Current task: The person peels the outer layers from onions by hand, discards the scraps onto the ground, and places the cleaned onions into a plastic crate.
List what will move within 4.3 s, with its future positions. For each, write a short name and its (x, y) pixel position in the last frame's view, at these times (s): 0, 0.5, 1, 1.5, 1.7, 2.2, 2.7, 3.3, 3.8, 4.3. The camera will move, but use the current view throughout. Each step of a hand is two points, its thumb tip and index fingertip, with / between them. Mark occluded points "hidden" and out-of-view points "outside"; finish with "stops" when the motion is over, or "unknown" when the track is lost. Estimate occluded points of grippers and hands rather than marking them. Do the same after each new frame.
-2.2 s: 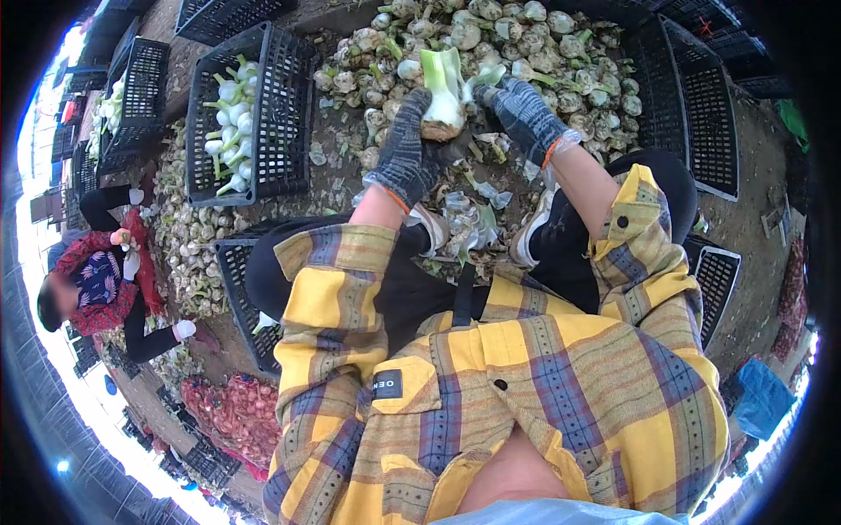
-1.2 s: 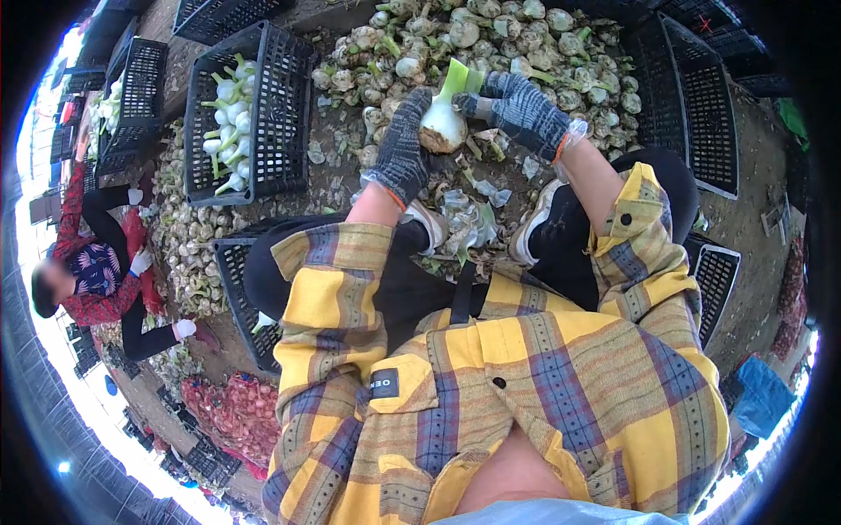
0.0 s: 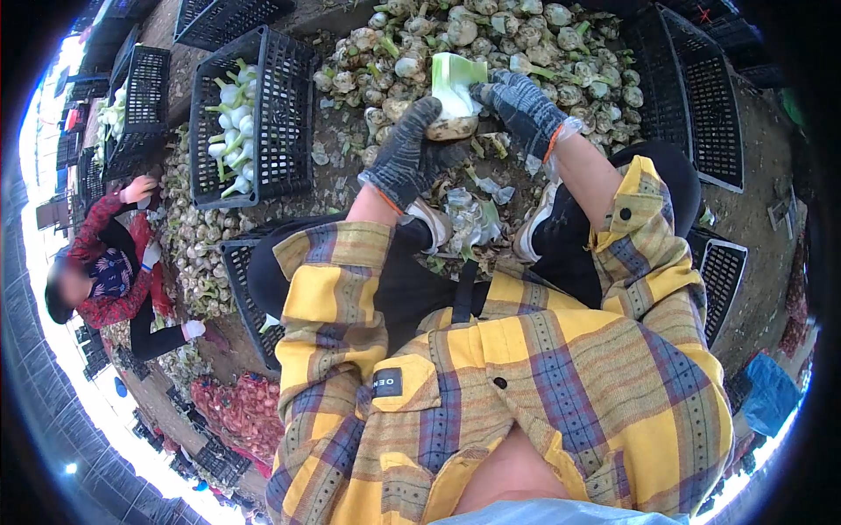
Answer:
white onion with green stalk: (451, 110) (452, 111) (417, 105) (400, 107) (390, 104) (433, 118) (433, 113) (437, 114) (427, 114) (427, 112)
left hand: (436, 104)/(447, 101) (439, 108)/(458, 106) (417, 91)/(421, 90) (381, 89)/(391, 92) (366, 83)/(381, 85) (419, 88)/(423, 86) (419, 83)/(412, 96) (425, 97)/(418, 96) (411, 94)/(405, 76) (406, 91)/(414, 93)
right hand: (473, 96)/(473, 95) (486, 112)/(479, 98) (478, 103)/(477, 97) (511, 65)/(498, 63) (482, 116)/(471, 98) (460, 112)/(454, 119) (474, 98)/(477, 95) (472, 93)/(469, 90) (475, 81)/(466, 89) (487, 82)/(488, 74)

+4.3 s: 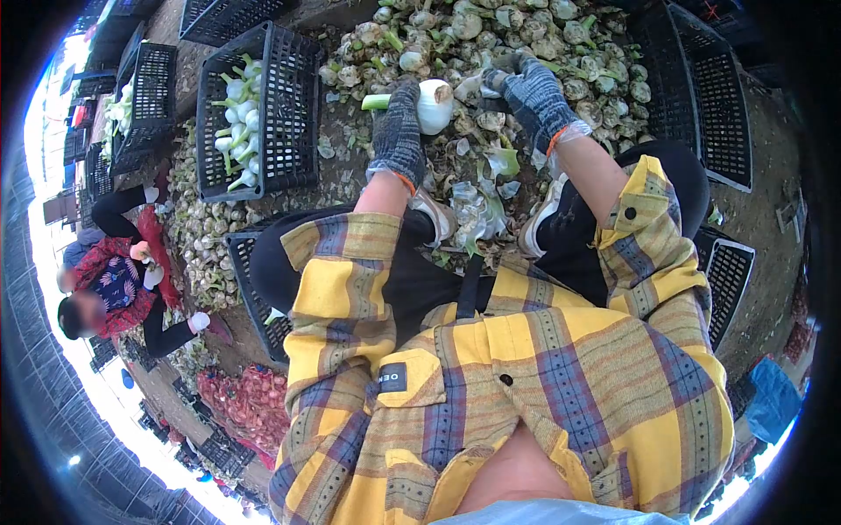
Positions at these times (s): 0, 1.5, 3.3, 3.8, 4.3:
white onion with green stalk: (431, 105) (432, 114) (216, 113) stops
white onion with green stalk: (410, 60) (410, 60) (440, 49) (472, 105) (475, 106)
left hand: (408, 85)/(417, 87) (414, 97)/(409, 97) (465, 49)/(456, 46) (471, 98)/(450, 80) (456, 88)/(451, 67)
right hand: (490, 75)/(492, 67) (438, 116)/(434, 112) (483, 89)/(498, 57) (486, 122)/(478, 86) (497, 80)/(495, 104)

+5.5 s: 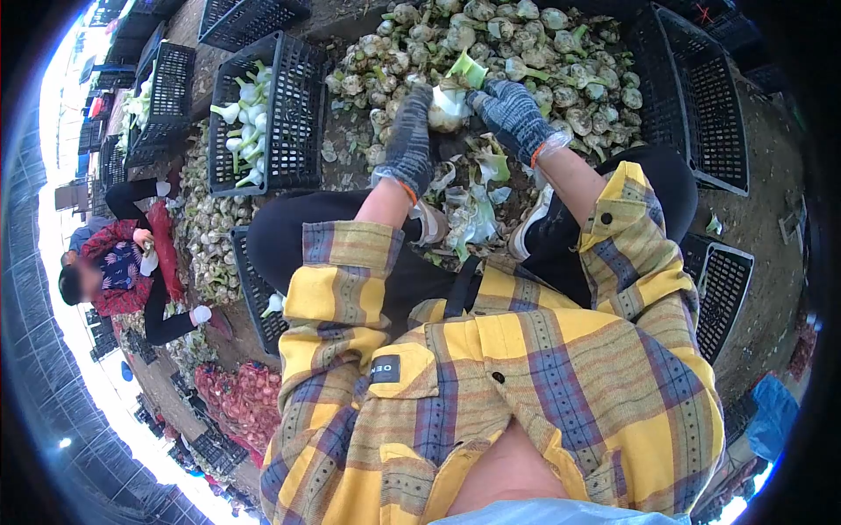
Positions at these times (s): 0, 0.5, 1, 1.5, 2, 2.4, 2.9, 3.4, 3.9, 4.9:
white onion with green stalk: (447, 108) (438, 111) (435, 112) (416, 116) (397, 102) (398, 120) (436, 133) (430, 121) (433, 119) (398, 124)
left hand: (437, 93)/(441, 93) (443, 105)/(444, 101) (449, 106)/(445, 101) (425, 97)/(431, 106) (372, 85)/(392, 83) (363, 84)/(387, 83) (423, 96)/(433, 100) (408, 94)/(409, 99) (412, 95)/(424, 94) (368, 105)/(393, 99)
right hand: (471, 97)/(476, 97) (471, 102)/(472, 102) (480, 101)/(475, 98) (470, 102)/(471, 92) (523, 56)/(511, 53) (448, 135)/(463, 117) (455, 130)/(461, 130) (458, 111)/(461, 112) (476, 92)/(470, 91) (456, 156)/(455, 130)

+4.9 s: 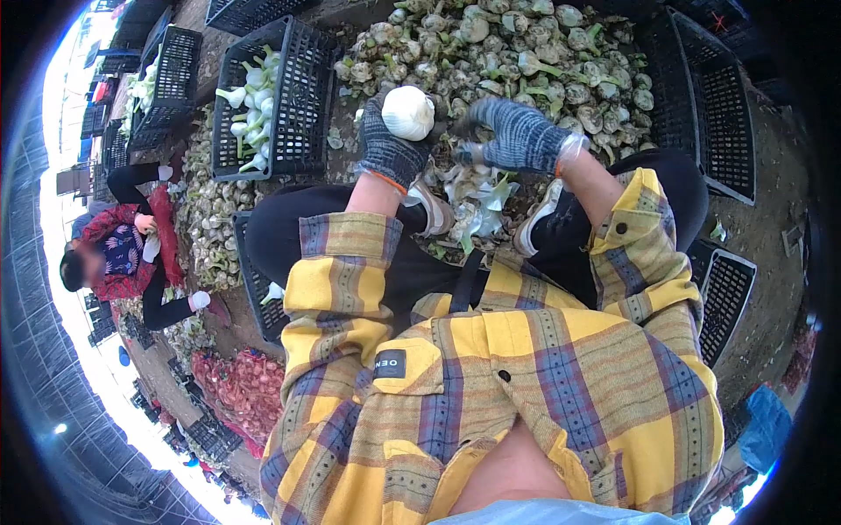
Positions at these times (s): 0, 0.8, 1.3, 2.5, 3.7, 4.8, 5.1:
white onion with green stalk: (407, 113) (212, 106) (240, 112) stops
white onion with green stalk: (383, 141) (383, 141) (387, 116) (442, 126) (440, 114) (459, 109) (445, 106)
left hand: (379, 91)/(406, 86) (204, 120)/(232, 88) (412, 128)/(392, 113) (417, 104)/(425, 96) (417, 91)/(430, 89) (441, 97)/(454, 101) (426, 89)/(449, 95)
right hand: (468, 147)/(468, 121) (462, 191)/(460, 175) (458, 176)/(453, 161) (456, 107)/(474, 115) (462, 106)/(475, 94) (481, 101)/(477, 101) (481, 94)/(482, 88)

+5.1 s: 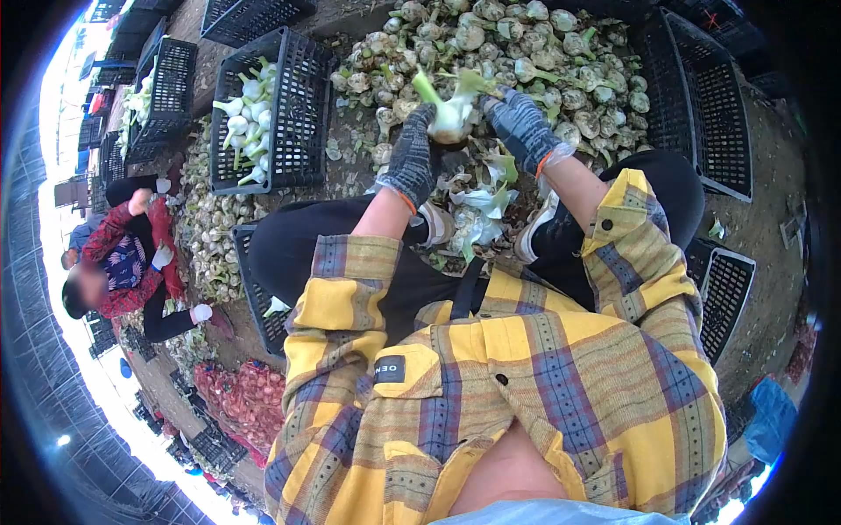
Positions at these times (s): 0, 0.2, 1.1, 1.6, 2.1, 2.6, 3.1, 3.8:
white onion with green stalk: (447, 121) (420, 118) (418, 119) (442, 133) (425, 119) (424, 125) stops
left hand: (426, 102)/(448, 106) (426, 100)/(435, 105) (391, 86)/(409, 90) (434, 100)/(438, 101) (403, 90)/(414, 90) (401, 94)/(419, 99) (407, 96)/(418, 97) (407, 97)/(419, 101)
right hand: (480, 105)/(481, 98) (468, 112)/(466, 104) (456, 123)/(459, 113) (462, 126)/(464, 123) (483, 94)/(481, 102) (473, 128)/(476, 111) (458, 107)/(450, 124) (451, 118)/(446, 134)

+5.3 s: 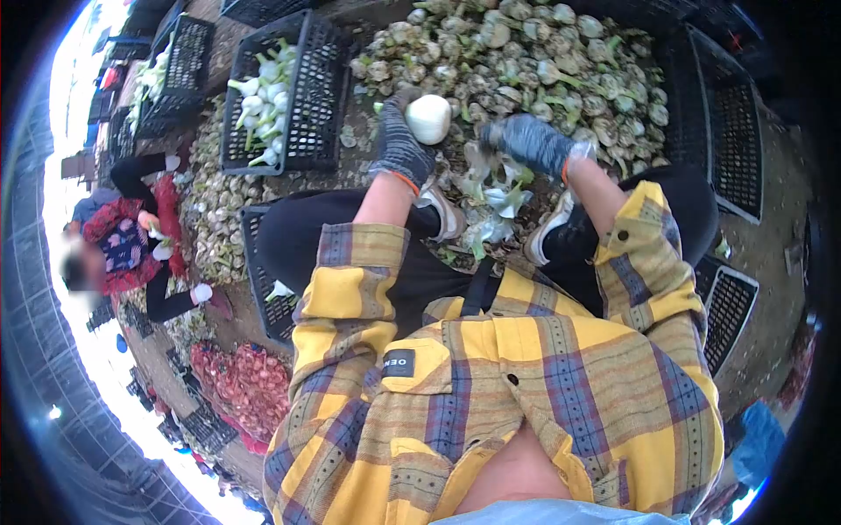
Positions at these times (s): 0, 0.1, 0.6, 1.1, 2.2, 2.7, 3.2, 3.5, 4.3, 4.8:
white onion with green stalk: (427, 118) (421, 128) (245, 140) stops
white onion with green stalk: hidden hidden (387, 136) (390, 132) (484, 134) (487, 131) (479, 128) (481, 116) (485, 120) (468, 120)
left hand: (401, 94)/(419, 93) (389, 104)/(411, 103) (295, 96)/(312, 95) (409, 139)/(389, 134) (453, 111)/(447, 88) (472, 109)/(468, 88) (458, 99)/(471, 96) (491, 115)/(461, 97) (470, 106)/(487, 111) (453, 91)/(472, 98)
right hand: (490, 138)/(493, 127) (481, 149)/(496, 146) (476, 159)/(485, 155) (481, 166)/(487, 159) (490, 107)/(482, 122) (504, 128)/(485, 116) (496, 118)/(496, 113) (504, 107)/(509, 97) (507, 102)/(502, 116) (506, 104)/(494, 111)

